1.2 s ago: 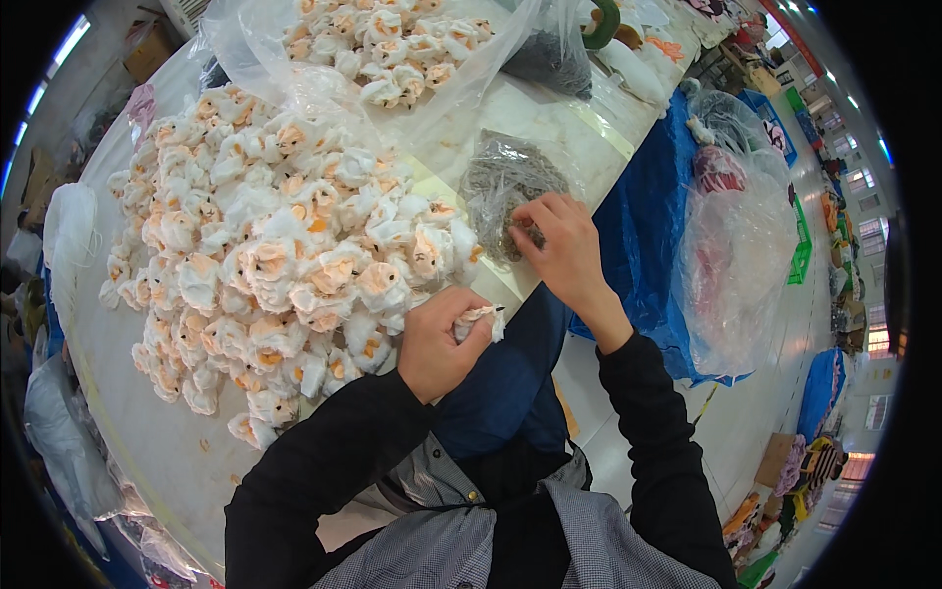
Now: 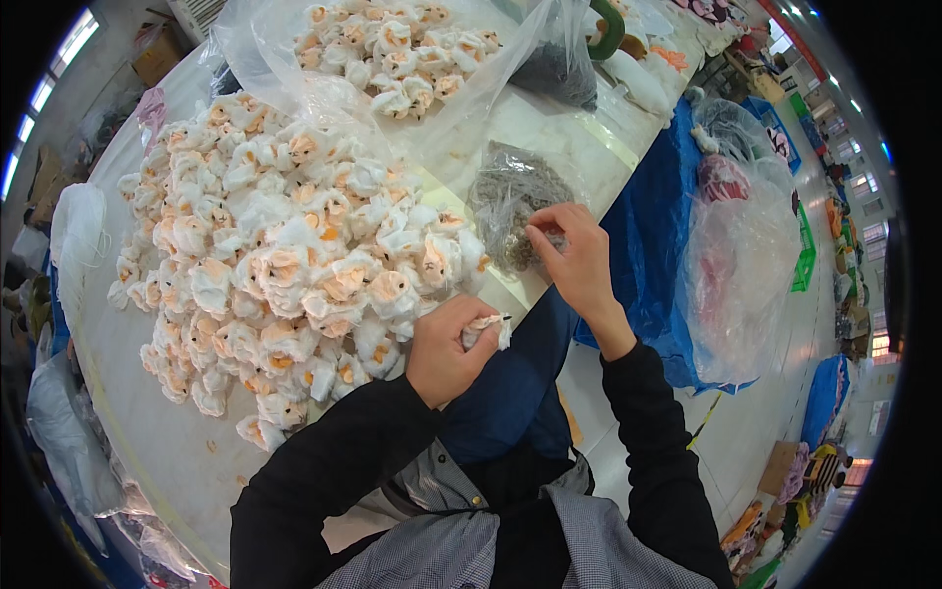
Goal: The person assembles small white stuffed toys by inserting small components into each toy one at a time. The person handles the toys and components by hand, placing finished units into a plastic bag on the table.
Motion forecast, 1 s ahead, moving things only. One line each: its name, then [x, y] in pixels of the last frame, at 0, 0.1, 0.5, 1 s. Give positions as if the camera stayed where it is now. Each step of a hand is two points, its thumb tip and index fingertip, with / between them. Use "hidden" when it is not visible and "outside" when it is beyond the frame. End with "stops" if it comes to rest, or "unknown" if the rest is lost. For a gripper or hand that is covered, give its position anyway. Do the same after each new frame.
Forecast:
small metal washer: hidden hidden [525, 230] [508, 318]
right hand: [532, 230]/[536, 224] [532, 232]/[536, 226] [531, 233]/[537, 231] [515, 322]/[508, 317]

